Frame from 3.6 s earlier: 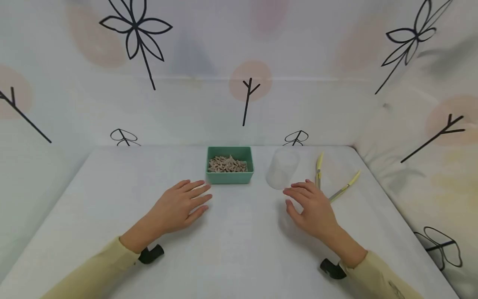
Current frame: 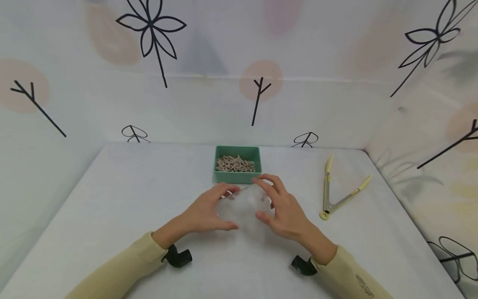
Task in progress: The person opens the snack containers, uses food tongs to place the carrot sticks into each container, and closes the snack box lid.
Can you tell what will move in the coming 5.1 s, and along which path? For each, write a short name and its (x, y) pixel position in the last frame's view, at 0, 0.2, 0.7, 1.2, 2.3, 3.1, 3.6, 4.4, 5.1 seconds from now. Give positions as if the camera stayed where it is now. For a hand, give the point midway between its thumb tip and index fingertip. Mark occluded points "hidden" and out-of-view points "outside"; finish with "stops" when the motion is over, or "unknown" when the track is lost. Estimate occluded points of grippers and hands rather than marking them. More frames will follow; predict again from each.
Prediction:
clear plastic jar: (240, 208) (239, 207) (238, 206) (238, 208) (238, 203) (237, 203) (237, 202) (231, 199) (213, 199)
clear round lid: (255, 199) (254, 199) (253, 198) (253, 201) (257, 197) (256, 196) (268, 189) (294, 181) (295, 177)
left hand: (246, 209) (244, 208) (242, 207) (244, 209) (245, 207) (243, 207) (241, 204) (231, 202) (216, 203)
right hand: (260, 196) (261, 196) (261, 202) (263, 203) (264, 193) (262, 195) (274, 189) (299, 179) (301, 176)

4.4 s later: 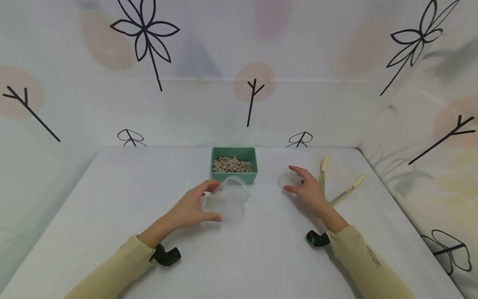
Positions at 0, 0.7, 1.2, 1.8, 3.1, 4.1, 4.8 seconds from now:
clear plastic jar: (227, 199) (210, 199) (210, 199) (209, 199) (209, 198) (209, 196) (208, 194)
yellow-tipped metal tongs: (332, 189) (332, 189) (332, 189) (331, 189) (316, 174) (278, 160) (257, 158)
left hand: (228, 202) (213, 203) (211, 194) (219, 190) (220, 190) (218, 188) (217, 185)
right hand: (294, 177) (296, 175) (330, 174) (349, 176) (327, 167) (287, 167) (261, 157)

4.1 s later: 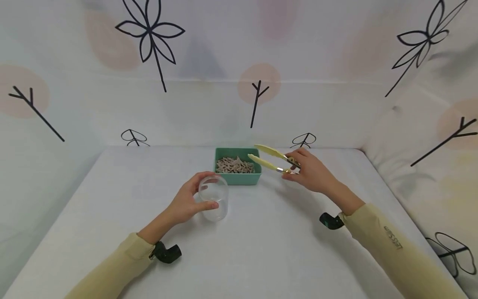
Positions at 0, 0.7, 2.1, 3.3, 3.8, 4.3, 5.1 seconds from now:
clear plastic jar: (214, 198) (213, 195) (210, 190) (209, 186) (212, 186) stops
yellow-tipped metal tongs: (283, 162) (262, 160) (268, 154) (271, 153) (271, 148) (259, 158) (260, 155)
bunch of beige snack sticks: hidden hidden (227, 157) (229, 157) (226, 152) (210, 168) (212, 202)
left hand: (223, 189) (222, 186) (217, 179) (215, 176) (217, 176) stops
right hand: (291, 168) (265, 158) (274, 156) (276, 155) (277, 150) (264, 160) (265, 156)

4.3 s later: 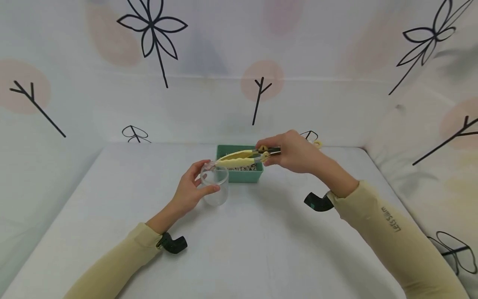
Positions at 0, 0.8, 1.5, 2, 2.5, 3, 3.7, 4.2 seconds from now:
bunch of beige snack sticks: (212, 165) (213, 200) stops

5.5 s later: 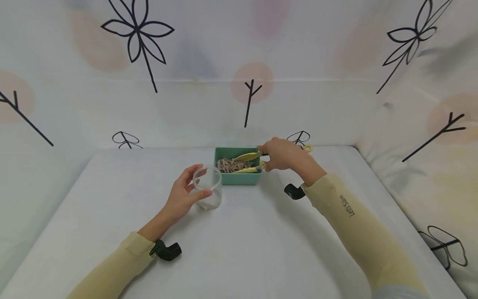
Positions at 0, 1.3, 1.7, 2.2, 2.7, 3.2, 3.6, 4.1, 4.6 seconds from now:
yellow-tipped metal tongs: (264, 159) (270, 156) (269, 154) (270, 150) (272, 140) (257, 143) (250, 158) stops
bunch of beige snack sticks: hidden (231, 163) (230, 158) (228, 154) (227, 147) (209, 156) (201, 169) (205, 171) (206, 176)
right hand: (268, 160) (274, 157) (274, 153) (275, 150) (277, 142) (262, 145) (253, 160) stops

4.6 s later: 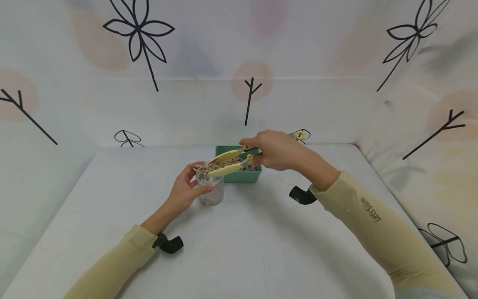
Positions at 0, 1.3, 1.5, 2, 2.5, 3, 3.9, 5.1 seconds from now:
yellow-tipped metal tongs: (249, 155) (264, 154) (259, 155) (257, 157) (260, 157) (269, 147) (264, 141) (248, 157)
bunch of beige snack sticks: (207, 174) (212, 198) (212, 198) (212, 198) (212, 197) (212, 198) hidden (211, 198)
bunch of beige snack sticks: hidden hidden hidden (225, 162) (225, 161) (231, 153) (223, 146) (206, 170)
right hand: (253, 156) (269, 153) (264, 154) (260, 157) (264, 157) (273, 148) (268, 143) (251, 159)

